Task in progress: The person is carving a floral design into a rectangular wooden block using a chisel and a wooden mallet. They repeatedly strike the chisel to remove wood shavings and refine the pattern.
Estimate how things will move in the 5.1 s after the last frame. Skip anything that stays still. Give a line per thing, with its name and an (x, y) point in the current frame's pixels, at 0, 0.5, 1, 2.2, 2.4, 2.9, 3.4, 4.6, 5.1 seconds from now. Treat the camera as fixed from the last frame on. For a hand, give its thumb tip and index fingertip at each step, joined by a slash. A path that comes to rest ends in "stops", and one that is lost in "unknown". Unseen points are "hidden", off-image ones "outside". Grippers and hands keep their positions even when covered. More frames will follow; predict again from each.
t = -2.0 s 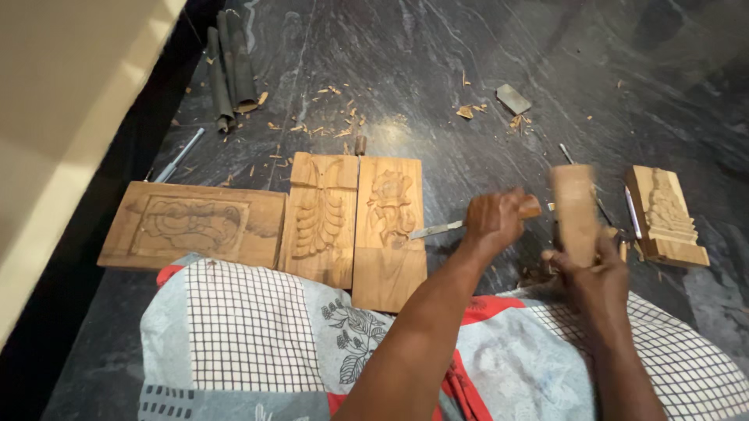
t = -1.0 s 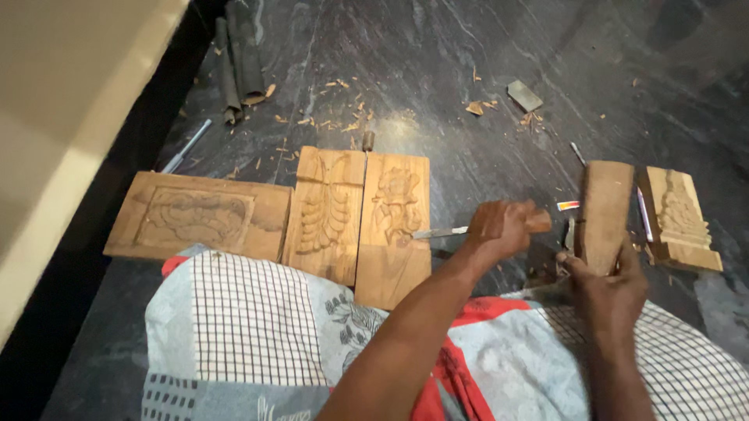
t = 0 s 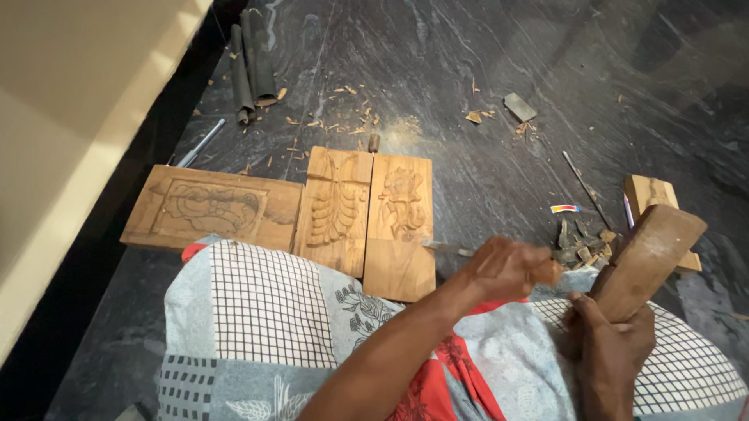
wood-handled metal chisel: (488, 257) (481, 233) (480, 235) (476, 238) (469, 237) (479, 232) (480, 231) (475, 234) (470, 235)
wooden block mallet: (645, 264) (657, 249) (573, 243) (561, 243) (600, 234) (641, 240) (622, 233) (573, 239) (579, 239)
left hand: (532, 267)/(543, 268) (521, 235)/(529, 225) (522, 235)/(533, 228) (515, 240)/(521, 229) (516, 237)/(523, 234) (520, 233)/(526, 221) (520, 233)/(525, 222) (518, 236)/(528, 223) (514, 237)/(524, 227)
right hand: (575, 293)/(597, 293) (590, 281)/(632, 273) (554, 287)/(578, 256) (544, 282)/(552, 257) (558, 268)/(578, 250) (589, 266)/(615, 254) (568, 264)/(597, 252) (554, 278)/(571, 251) (556, 280)/(570, 260)

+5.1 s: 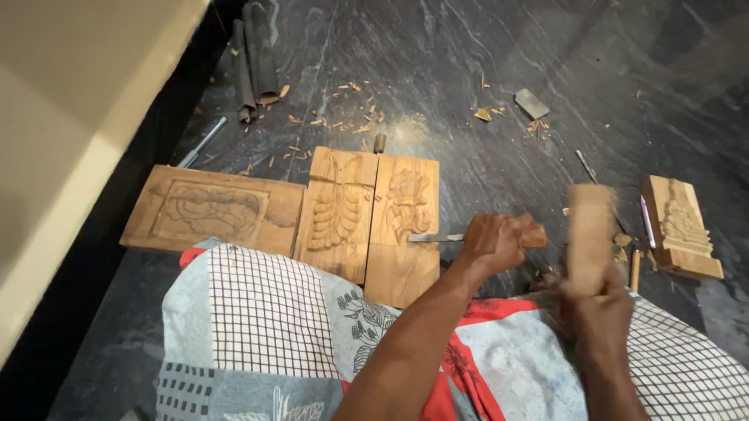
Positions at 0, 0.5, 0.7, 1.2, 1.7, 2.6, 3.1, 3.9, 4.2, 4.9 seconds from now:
wood-handled metal chisel: (475, 236) (474, 234) (474, 236) (470, 234) (502, 246) (487, 240) (477, 239) stops
wooden block mallet: (589, 242) (582, 242) (567, 245) (571, 243) (655, 248) (669, 251) (569, 252) (668, 248) (629, 243) (603, 246)
left hand: (520, 238)/(531, 228) (518, 237)/(528, 228) (515, 241)/(531, 228) (513, 239)/(520, 229) (556, 255)/(575, 251) (531, 241)/(535, 235) (525, 241)/(532, 233) (536, 236)/(531, 234) (529, 240)/(531, 232) (530, 237)/(534, 235)
right hand: (564, 284)/(579, 263) (556, 279)/(577, 253) (545, 286)/(566, 253) (547, 283)/(571, 251) (593, 271)/(623, 260) (609, 271)/(644, 260) (552, 301)/(575, 266) (603, 276)/(636, 267) (583, 281)/(609, 263) (567, 287)/(594, 260)

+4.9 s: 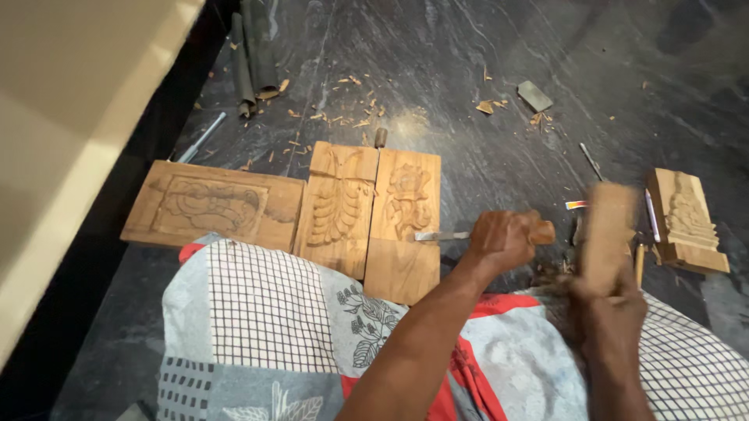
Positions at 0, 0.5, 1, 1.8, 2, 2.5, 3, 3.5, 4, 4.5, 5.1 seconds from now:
wood-handled metal chisel: (482, 234) (485, 234) (472, 244) (489, 237) (482, 237) (479, 238) (481, 239) (478, 239) (491, 246) (481, 233) (483, 234)
wooden block mallet: (606, 240) (649, 246) (594, 249) (670, 256) (615, 245) (587, 247) (577, 252) (576, 252) (623, 250) (641, 244) (636, 244)
left hand: (533, 232)/(537, 230) (536, 235)/(535, 227) (528, 242)/(524, 244) (534, 233)/(535, 230) (529, 234)/(532, 228) (528, 240)/(537, 232) (530, 241)/(538, 230) (524, 240)/(535, 231) (539, 250)/(541, 251) (525, 235)/(531, 226) (527, 239)/(541, 224)
right hand: (570, 281)/(597, 254) (597, 275)/(624, 261) (565, 293)/(584, 275) (603, 285)/(648, 276) (571, 281)/(600, 263) (558, 285)/(576, 260) (555, 295)/(575, 263) (555, 292)/(571, 265) (575, 276)/(597, 263) (586, 275)/(615, 258) (581, 280)/(614, 256)

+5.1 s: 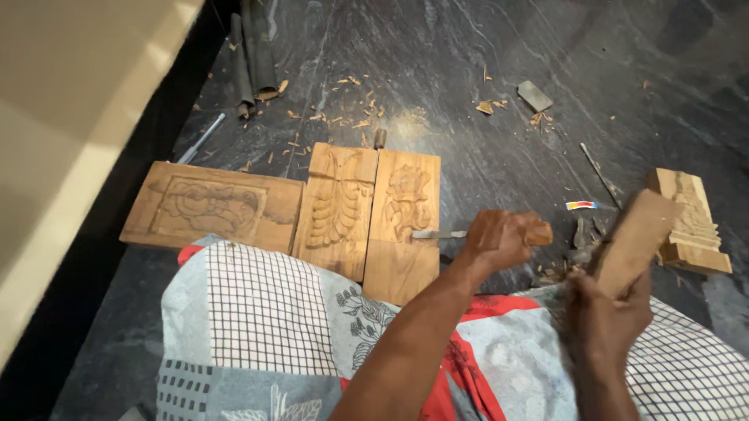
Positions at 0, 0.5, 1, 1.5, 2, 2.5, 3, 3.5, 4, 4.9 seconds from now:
wooden block mallet: (633, 244) (631, 245) (615, 243) (603, 250) (596, 251) (630, 248) (642, 246) (643, 247) (578, 234) (618, 239)
left hand: (524, 238)/(539, 224) (521, 240)/(533, 229) (519, 240)/(524, 231) (518, 252)/(523, 244) (508, 250)/(517, 244) (545, 258)/(558, 247) (525, 232)/(528, 224) (520, 224)/(526, 213) (521, 230)/(532, 219) (519, 242)/(526, 228)
right hand: (579, 280)/(611, 256) (574, 279)/(609, 265) (568, 282)/(599, 263) (557, 284)/(587, 275) (552, 287)/(581, 269) (573, 280)/(605, 258) (580, 274)/(613, 257) (581, 276)/(615, 258) (554, 280)/(586, 241) (571, 277)/(602, 265)

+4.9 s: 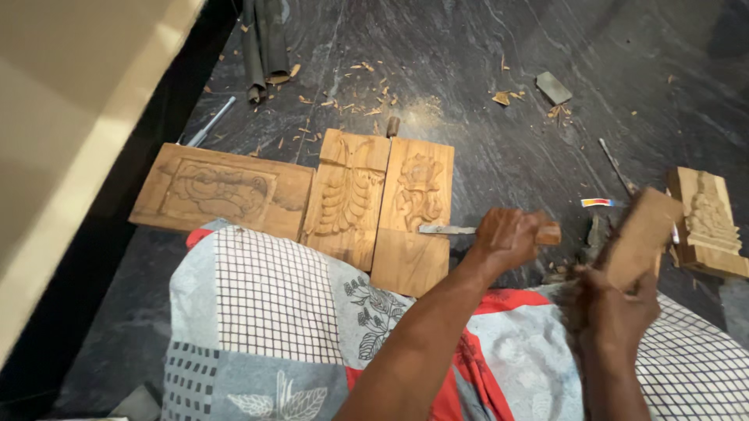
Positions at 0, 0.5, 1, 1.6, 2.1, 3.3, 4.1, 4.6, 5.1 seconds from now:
wood-handled metal chisel: (488, 232) (483, 230) (486, 229) (486, 228) (500, 243) (500, 230) (493, 221) (490, 231) (488, 230)
wooden block mallet: (638, 241) (643, 245) (631, 240) (620, 236) (641, 241) (668, 245) (635, 237) (640, 251) (636, 247)
left hand: (533, 240)/(541, 227) (530, 236)/(547, 226) (533, 234)/(545, 222) (528, 232)/(544, 219) (568, 260)/(557, 255) (552, 234)/(556, 224) (540, 225)/(545, 214) (535, 238)/(543, 226) (530, 238)/(546, 229)
right hand: (587, 277)/(619, 267) (587, 276)/(628, 261) (585, 275)/(615, 257) (572, 272)/(593, 249) (586, 269)/(620, 253) (597, 271)/(635, 262) (577, 269)/(625, 247) (580, 284)/(617, 263) (574, 278)/(611, 267)

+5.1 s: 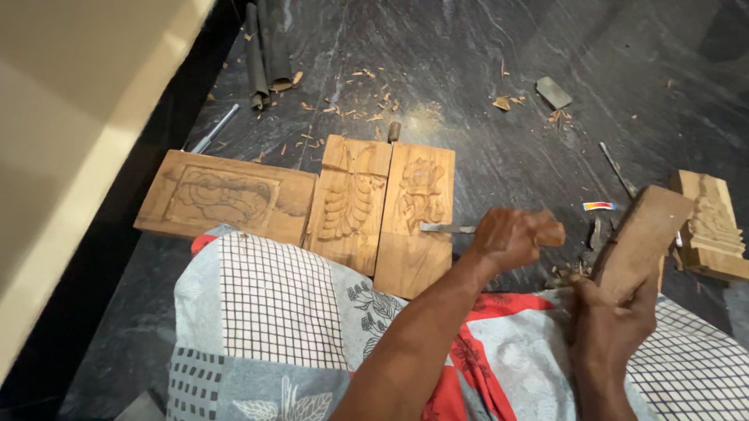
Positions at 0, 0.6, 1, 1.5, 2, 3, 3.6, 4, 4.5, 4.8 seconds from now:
wood-handled metal chisel: (489, 230) (485, 232) (481, 242) (475, 245) (496, 224) (489, 222) (493, 225) (491, 223) (502, 226) (490, 226)
wooden block mallet: (639, 247) (593, 252) (607, 270) (593, 278) (700, 229) (640, 218) (685, 227) (602, 223) (681, 228) (686, 229)
left hand: (532, 238)/(547, 229) (529, 246)/(542, 232) (521, 258)/(526, 256) (517, 270)/(520, 264) (561, 220)/(555, 214) (533, 217)/(536, 209) (555, 219)/(551, 220) (540, 220)/(545, 209) (554, 230)/(561, 211) (545, 221)/(548, 215)
right hand: (577, 278)/(613, 267) (556, 295)/(575, 277) (548, 304)/(588, 286) (543, 329)/(583, 301) (625, 270)/(648, 273) (592, 260)/(616, 253) (617, 257)/(654, 247) (573, 267)/(597, 239) (612, 263)/(656, 244) (618, 261)/(657, 244)

